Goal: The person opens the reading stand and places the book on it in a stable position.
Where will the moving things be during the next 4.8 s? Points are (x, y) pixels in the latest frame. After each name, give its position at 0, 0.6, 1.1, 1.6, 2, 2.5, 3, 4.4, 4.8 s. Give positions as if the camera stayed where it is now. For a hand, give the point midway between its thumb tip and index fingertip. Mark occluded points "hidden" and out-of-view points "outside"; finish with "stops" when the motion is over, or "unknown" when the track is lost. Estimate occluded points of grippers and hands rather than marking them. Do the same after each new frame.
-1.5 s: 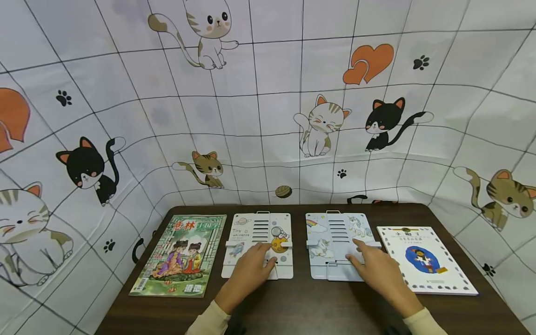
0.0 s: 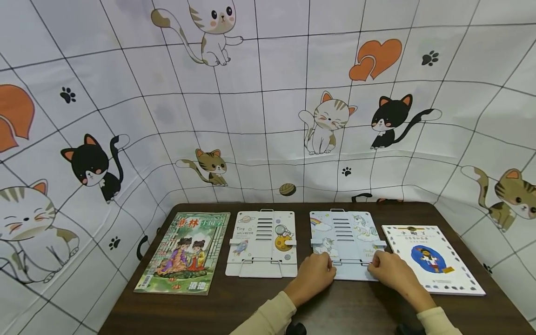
light blue unicorn reading stand: (345, 244) (345, 245) (345, 244) (345, 244) (345, 244) (346, 244) (346, 244) (347, 234) (347, 229)
left hand: (327, 266) (327, 266) (327, 268) (329, 268) (328, 268) (322, 249) (309, 232) (310, 221) (310, 217)
right hand: (369, 266) (370, 269) (369, 268) (370, 269) (370, 270) (375, 244) (376, 232) (377, 225) (379, 218)

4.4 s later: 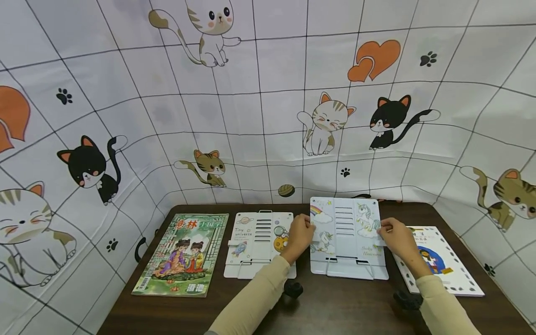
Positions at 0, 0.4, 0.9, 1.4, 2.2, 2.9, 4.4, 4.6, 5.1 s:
light blue unicorn reading stand: (346, 235) (346, 230) (345, 229) (340, 228) (323, 229) (318, 230) (323, 229) (323, 229) (330, 229)
left hand: (309, 222) (309, 218) (307, 216) (304, 206) (307, 194) (310, 199) (322, 231) stops
right hand: (376, 226) (378, 219) (377, 221) (370, 229) (329, 246) (315, 245) (321, 180) (316, 177) (329, 178)

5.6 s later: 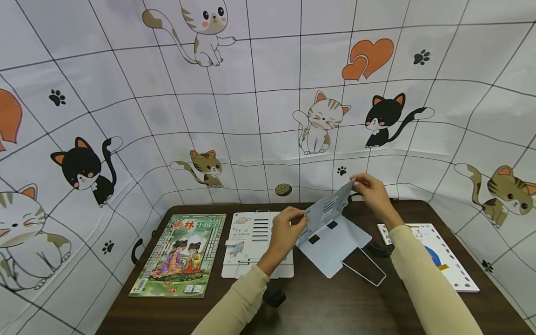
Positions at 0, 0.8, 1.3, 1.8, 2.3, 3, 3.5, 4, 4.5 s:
left hand: (305, 216) (299, 202) (300, 202) (299, 202) (299, 203) (300, 204) (300, 206) (301, 210) (302, 213)
right hand: (349, 180) (367, 196) (348, 235) (338, 291) (341, 290) (338, 241) stops

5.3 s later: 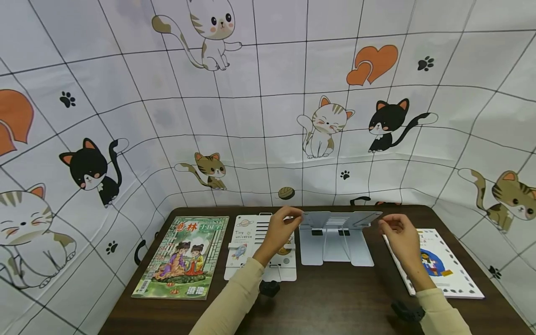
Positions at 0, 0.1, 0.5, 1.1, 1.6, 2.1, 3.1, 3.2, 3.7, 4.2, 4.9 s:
left hand: (300, 215) (301, 215) (301, 216) (317, 232) (344, 250) (358, 257) (325, 207) (325, 205) (327, 201) (329, 201) (321, 201)
right hand: (376, 219) (377, 214) (375, 211) (372, 197) (354, 188) (338, 188) (363, 232) (363, 238) (357, 261) (354, 262) (364, 256)

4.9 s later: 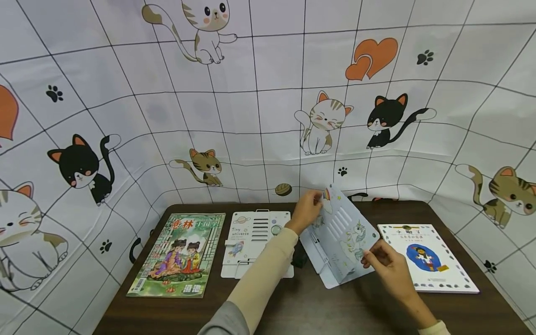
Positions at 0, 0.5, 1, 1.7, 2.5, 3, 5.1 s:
light blue unicorn reading stand: (341, 235) (345, 229) (344, 223) (338, 220) (334, 224) stops
white book with blue circle on cover: (425, 258) (425, 258) (425, 258) (425, 258) (425, 258) (425, 258) (411, 267)
left hand: (319, 198) (310, 199) (301, 205) (296, 204) (293, 202) (347, 229) (379, 268)
right hand: (362, 253) (374, 230) (368, 210) (359, 199) (366, 202) (401, 222) unknown

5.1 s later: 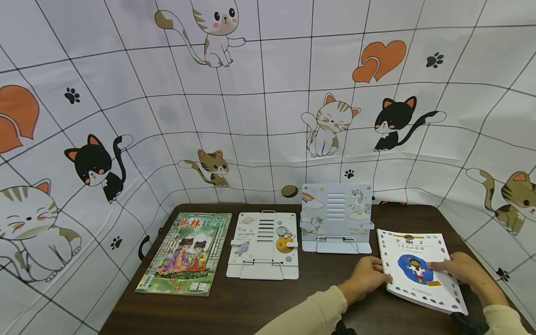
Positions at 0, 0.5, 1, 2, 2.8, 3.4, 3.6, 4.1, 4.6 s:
white book with blue circle on cover: (417, 270) (413, 262) (412, 256) (381, 225) (352, 199) (340, 191) (340, 193) (339, 201) (337, 209)
left hand: (385, 271) (378, 267) (375, 260) (350, 221) (323, 200) (312, 192) (311, 195) (312, 201) (310, 207)

